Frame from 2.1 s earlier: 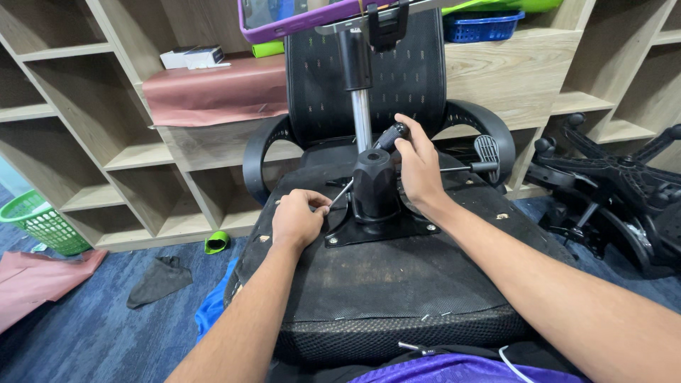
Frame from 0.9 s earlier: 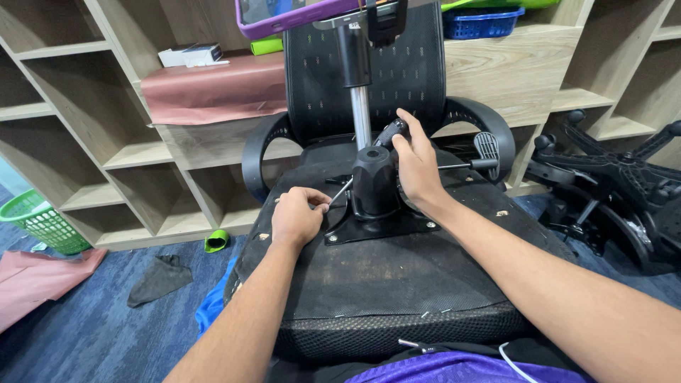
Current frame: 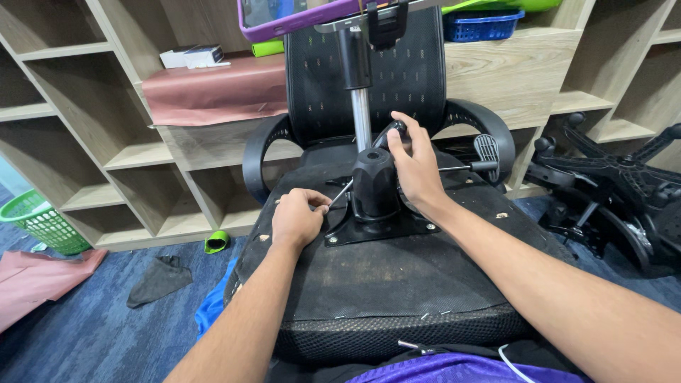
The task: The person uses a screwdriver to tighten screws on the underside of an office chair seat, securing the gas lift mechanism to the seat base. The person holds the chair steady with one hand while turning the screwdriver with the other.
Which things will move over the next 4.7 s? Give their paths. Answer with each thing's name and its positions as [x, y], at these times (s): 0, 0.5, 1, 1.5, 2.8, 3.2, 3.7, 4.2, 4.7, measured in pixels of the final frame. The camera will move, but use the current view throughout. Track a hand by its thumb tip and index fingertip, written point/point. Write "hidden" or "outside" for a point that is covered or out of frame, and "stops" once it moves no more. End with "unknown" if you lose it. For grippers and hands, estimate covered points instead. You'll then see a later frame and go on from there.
black-handled screwdriver: [382, 140] [386, 137] [383, 139] [382, 141] [384, 139] [381, 139] [382, 143] [389, 144] [394, 147]
left hand: [326, 209]/[328, 205] [326, 208]/[328, 203] [326, 209]/[328, 204] [326, 209]/[328, 205] [326, 209]/[330, 205] [343, 192]/[347, 176] [356, 196]/[349, 166] [352, 171]/[338, 136] [220, 49]/[221, 55]
right hand: [391, 132]/[392, 115] [401, 133]/[397, 113] [393, 135]/[399, 110] [391, 135]/[394, 117] [388, 139]/[389, 121] [387, 138]/[379, 124] [389, 142]/[381, 131] [394, 138]/[388, 139] [397, 139]/[395, 145]

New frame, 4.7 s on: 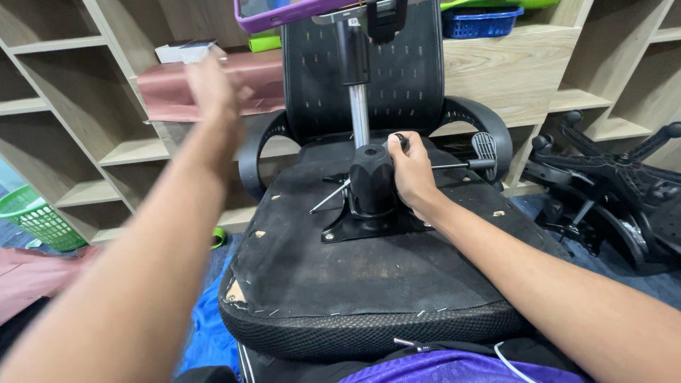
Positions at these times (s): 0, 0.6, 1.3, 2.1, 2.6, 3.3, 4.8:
black-handled screwdriver: [389, 145] [390, 146] [383, 144] [352, 145] [325, 175] [288, 173] [286, 186]
purple-cased tablet on holder: [295, 12] [292, 15] [329, 12] hidden hidden hidden hidden
left hand: [213, 45]/[214, 50] [143, 1]/[147, 10] [171, 36]/[167, 30] [209, 90]/[202, 65] [329, 186]/[326, 156] [281, 168]/[229, 141] [277, 176]/[243, 163]
right hand: [392, 137]/[390, 142] [389, 138]/[387, 145] [388, 135]/[386, 134] [340, 153]/[348, 121] [319, 191]/[313, 157] [386, 142]/[390, 140] [360, 192]/[369, 176]

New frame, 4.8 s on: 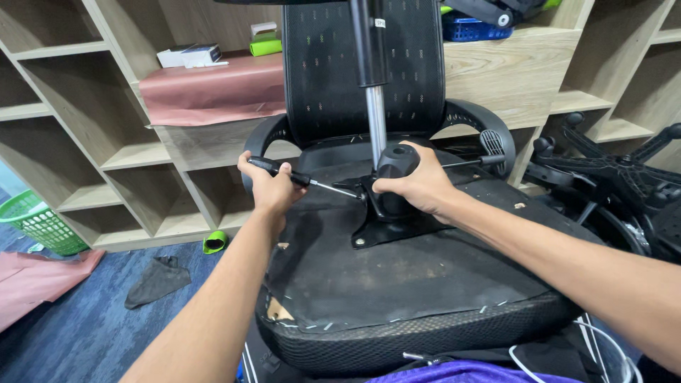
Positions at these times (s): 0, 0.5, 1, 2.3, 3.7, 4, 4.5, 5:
black-handled screwdriver: [297, 178] [302, 178] [295, 176] [309, 191] [314, 189] stops
black chair seat with gas lift mechanism: [410, 245] [418, 242] [418, 241] [430, 245] stops
left hand: [288, 168]/[254, 152] [291, 168]/[241, 162] [282, 163]/[246, 155] [293, 173]/[271, 175] [278, 175]/[280, 161] [289, 171]/[270, 162] [282, 176]/[274, 160] [280, 177]/[275, 158]
right hand: [376, 188]/[386, 172] [387, 185]/[394, 168] [442, 130]/[400, 150] [339, 202]/[341, 195] [348, 199]/[351, 196] stops

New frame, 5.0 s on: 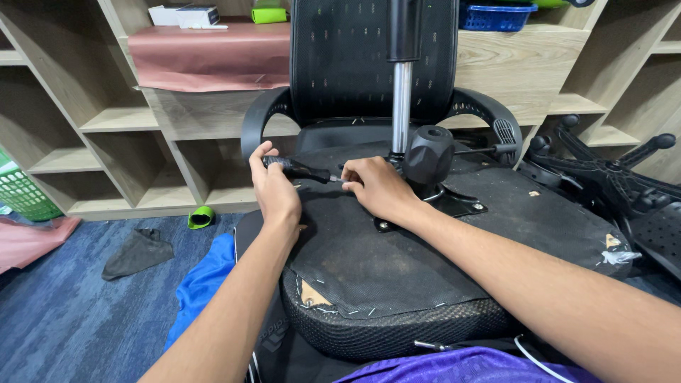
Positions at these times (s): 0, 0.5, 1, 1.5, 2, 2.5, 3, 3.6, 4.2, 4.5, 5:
left hand: [276, 162]/[271, 143] [271, 156]/[278, 147] [279, 151]/[280, 146] [286, 149]/[284, 151] [280, 151]/[274, 140] [278, 158]/[272, 140] [274, 153]/[273, 135] [275, 152]/[276, 140] [280, 151]/[273, 141] [274, 152]/[275, 133] [274, 155]/[278, 143]

